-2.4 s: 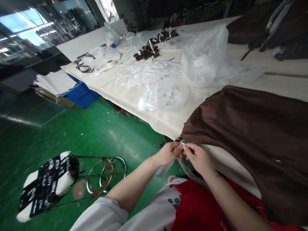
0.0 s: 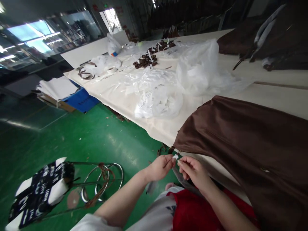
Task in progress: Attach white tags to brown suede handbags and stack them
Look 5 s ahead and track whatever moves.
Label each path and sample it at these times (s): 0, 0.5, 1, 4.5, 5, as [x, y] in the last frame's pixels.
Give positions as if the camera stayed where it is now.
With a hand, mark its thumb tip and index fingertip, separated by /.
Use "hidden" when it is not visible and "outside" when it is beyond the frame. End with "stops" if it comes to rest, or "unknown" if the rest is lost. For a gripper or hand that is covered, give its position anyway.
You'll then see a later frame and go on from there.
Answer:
brown suede handbag: [250, 141] [238, 141] [240, 142] hidden [288, 140]
white paper tag strip: [164, 170] [162, 171] [161, 176] hidden hidden
left hand: [177, 160]/[173, 168] [175, 154]/[170, 165] [176, 158]/[173, 168] [231, 98]/[232, 98] [198, 73]/[198, 73]
right hand: [178, 160]/[179, 166] [176, 161]/[177, 167] [175, 156]/[172, 159] unknown

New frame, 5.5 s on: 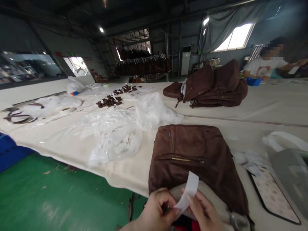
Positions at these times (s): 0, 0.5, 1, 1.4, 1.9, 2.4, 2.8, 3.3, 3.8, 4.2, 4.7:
brown suede handbag: [193, 160] [193, 160] [193, 160] [193, 159] [196, 161] [194, 165] [194, 166] [197, 169] [196, 169] [196, 168] [198, 170]
white paper tag strip: [189, 191] [194, 210] [166, 207] [143, 193] [139, 207] [172, 204] [189, 211] [176, 228] [161, 220] [166, 219] [170, 225]
left hand: [177, 212]/[173, 212] [187, 199]/[185, 195] [173, 179]/[177, 183] [155, 172]/[151, 177] [150, 183]/[146, 190] [174, 208]/[171, 210] [187, 219]/[187, 215] outside [163, 229]/outside [168, 229]/outside [186, 205]/[173, 214]

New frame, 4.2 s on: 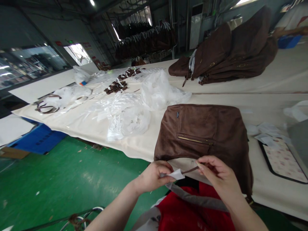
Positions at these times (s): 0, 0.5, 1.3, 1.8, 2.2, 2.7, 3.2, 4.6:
brown suede handbag: [202, 136] [206, 139] [208, 133] [206, 134] [204, 134] [203, 132] [203, 132] [200, 133]
white paper tag strip: [174, 175] [178, 178] [186, 163] [190, 163] [188, 162] [190, 161] [203, 144] [187, 161]
left hand: [176, 181]/[173, 183] [192, 165]/[180, 172] [203, 149]/[194, 156] [205, 146]/[202, 150] [203, 146]/[202, 148] [203, 144]/[202, 149] [200, 147]/[199, 149] [200, 148]/[203, 155]
right hand: [198, 166]/[198, 162] [203, 156]/[193, 149] [218, 150]/[211, 150] [209, 151]/[206, 152] [206, 147]/[204, 155] [205, 146]/[203, 153] stops

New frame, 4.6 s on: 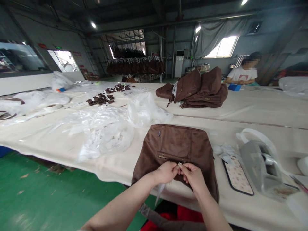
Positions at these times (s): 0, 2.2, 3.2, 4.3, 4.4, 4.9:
white paper tag strip: [166, 182] [163, 190] [163, 194] [181, 170] [182, 170] [180, 172]
left hand: [178, 167]/[180, 175] [180, 171]/[178, 180] [181, 167]/[179, 176] [177, 177]/[179, 172] [176, 179]/[179, 171] [176, 173]/[176, 174]
right hand: [180, 165]/[181, 172] [220, 183]/[219, 186] [182, 174]/[181, 178] [187, 169]/[185, 179] [184, 168]/[184, 181] [181, 175]/[180, 182]

